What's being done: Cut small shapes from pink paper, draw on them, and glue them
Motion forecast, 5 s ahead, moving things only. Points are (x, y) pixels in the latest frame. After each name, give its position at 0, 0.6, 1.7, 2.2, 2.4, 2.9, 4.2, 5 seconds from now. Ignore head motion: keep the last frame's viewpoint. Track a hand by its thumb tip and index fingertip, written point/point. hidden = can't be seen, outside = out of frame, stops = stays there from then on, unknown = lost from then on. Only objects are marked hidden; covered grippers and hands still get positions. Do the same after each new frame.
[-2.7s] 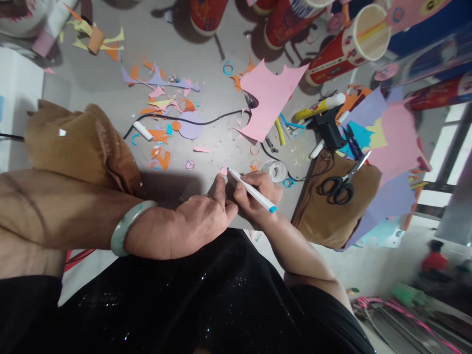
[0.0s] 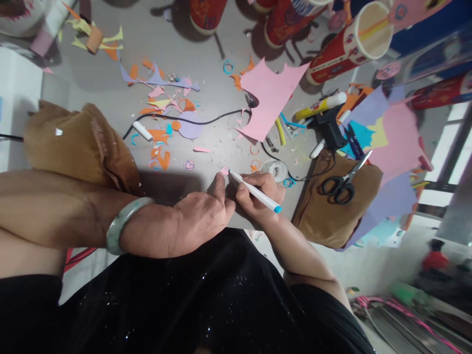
white marker with blue end: (255, 192) (255, 193) (262, 183) (272, 163) (270, 158) hidden (258, 159) (258, 159)
tiny pink paper cutout: (224, 171) (224, 171) (224, 171) (225, 156) (225, 153) stops
left hand: (215, 206)/(223, 198) (214, 205)/(223, 196) (215, 202)/(224, 194) (224, 202)/(230, 178) (224, 198)/(234, 172) (221, 190)/(232, 167) (218, 188)/(229, 169) (218, 189)/(227, 171)
right hand: (239, 183)/(245, 183) (239, 184)/(243, 184) (247, 175)/(250, 173) (259, 158)/(261, 157) (252, 152)/(257, 152) unknown

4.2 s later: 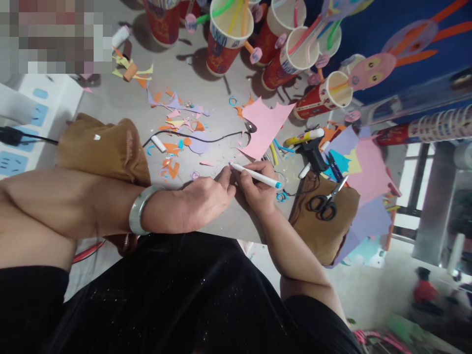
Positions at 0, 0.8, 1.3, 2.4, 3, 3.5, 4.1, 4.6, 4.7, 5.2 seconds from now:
left hand: (220, 198)/(229, 182) (219, 199)/(228, 184) (219, 202)/(228, 185) (218, 203)/(228, 186) stops

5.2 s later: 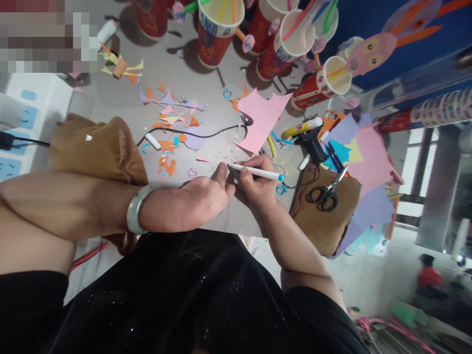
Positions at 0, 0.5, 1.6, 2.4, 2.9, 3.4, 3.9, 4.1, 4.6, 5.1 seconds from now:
white marker with blue end: (257, 171) (257, 171) (262, 171) (282, 226) (229, 183) (210, 181) (219, 194) (205, 196) (208, 179) (224, 182)
black glue gun cord: (209, 135) (209, 135) (209, 135) (209, 135) (209, 135) (209, 135) (209, 135) (209, 135) (211, 134) (207, 110)
left hand: (219, 202)/(225, 184) (219, 201)/(223, 185) (224, 203)/(227, 184) (214, 214)/(216, 195) (158, 191)/(158, 188) (159, 132)/(165, 129) (183, 134)/(192, 125) (186, 141)/(197, 126) (185, 132)/(189, 132) (176, 111)/(182, 111)
right hand: (242, 167)/(243, 167) (242, 166)/(242, 167) (247, 164)/(249, 165) (261, 216)/(259, 212) (211, 204)/(211, 177) (194, 203)/(191, 175) (205, 209)/(200, 192) (191, 217)/(187, 195) (188, 201)/(190, 175) (212, 191)/(204, 177)

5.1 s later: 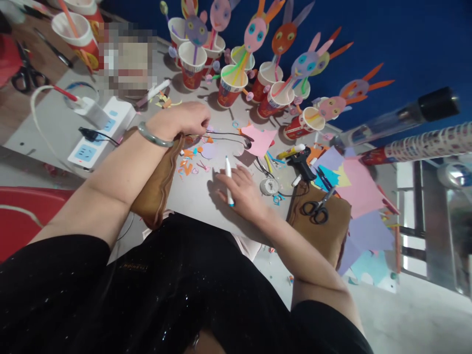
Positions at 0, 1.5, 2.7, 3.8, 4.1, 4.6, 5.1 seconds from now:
white marker with blue end: (229, 183) (227, 206) (219, 181) (239, 134) (248, 122) (255, 131) (232, 176)
black glue gun cord: (221, 133) (223, 141) (221, 143) (221, 141) (220, 128) (222, 141) (221, 143)
rounded lavender paper scrap: (209, 150) (206, 156) hidden (224, 166) stops
left hand: (200, 130)/(203, 132) (197, 153)/(199, 149) (194, 152)/(198, 146) (192, 138)/(195, 137) (197, 137)/(197, 134) (215, 118)/(210, 112) (200, 122)/(194, 114)
right hand: (219, 190)/(214, 178) (224, 211)/(213, 205) (206, 197)/(206, 178) (238, 146)/(229, 134) (242, 131)/(235, 124) (245, 141)/(239, 133) (228, 184)/(219, 176)

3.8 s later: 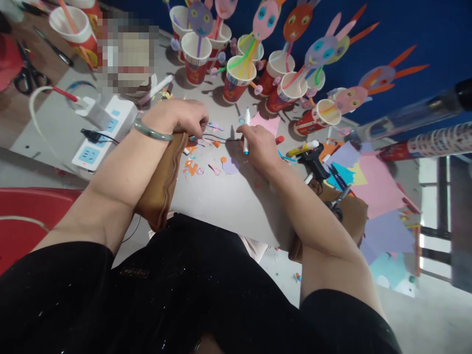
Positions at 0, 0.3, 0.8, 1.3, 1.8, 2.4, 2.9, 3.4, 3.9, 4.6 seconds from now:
white marker with blue end: (246, 132) (256, 118) (264, 127) (239, 177) (244, 179) (249, 187) (247, 191) stops
black glue gun cord: (227, 139) (226, 126) (228, 138) stops
left hand: (197, 136)/(200, 136) (202, 136)/(202, 133) (221, 115)/(216, 109) (205, 120)/(198, 111) (208, 116)/(199, 109) (194, 117)/(198, 112) (194, 116)/(197, 114) (198, 113)/(197, 114) (204, 108)/(201, 100) (198, 109)/(190, 106)
right hand: (245, 144)/(235, 132) (250, 128)/(242, 121) (253, 139)/(247, 130) (235, 185)/(226, 176) (239, 187)/(230, 177) (239, 194)/(233, 186) (238, 197)/(232, 189) stops

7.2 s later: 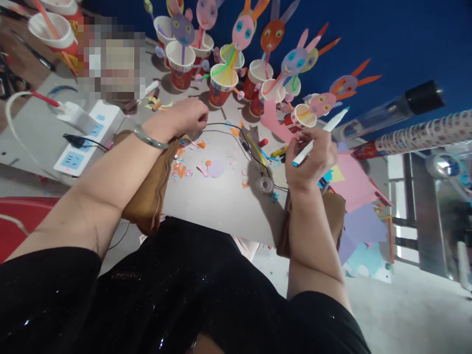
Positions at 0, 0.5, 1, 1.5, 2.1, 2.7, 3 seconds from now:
white marker with blue end: (319, 138) (254, 159) (223, 158) (215, 155) (223, 167) (220, 172) (209, 175)
jagged pink paper sheet: (276, 122) (259, 139) stops
black glue gun cord: (221, 124) (218, 136) (217, 140) (221, 138) (216, 142) stops
left hand: (202, 124)/(203, 127) (203, 135)/(205, 133) (198, 145)/(202, 145) (197, 143)/(200, 147) (195, 143)/(199, 142) (198, 153)/(201, 145) (196, 157)/(199, 147)
right hand: (294, 141)/(294, 131) (240, 166)/(239, 159) (217, 171)/(210, 160) (210, 169)/(205, 160) (214, 175)/(209, 171) (218, 177)/(208, 175) (204, 180)/(198, 178)

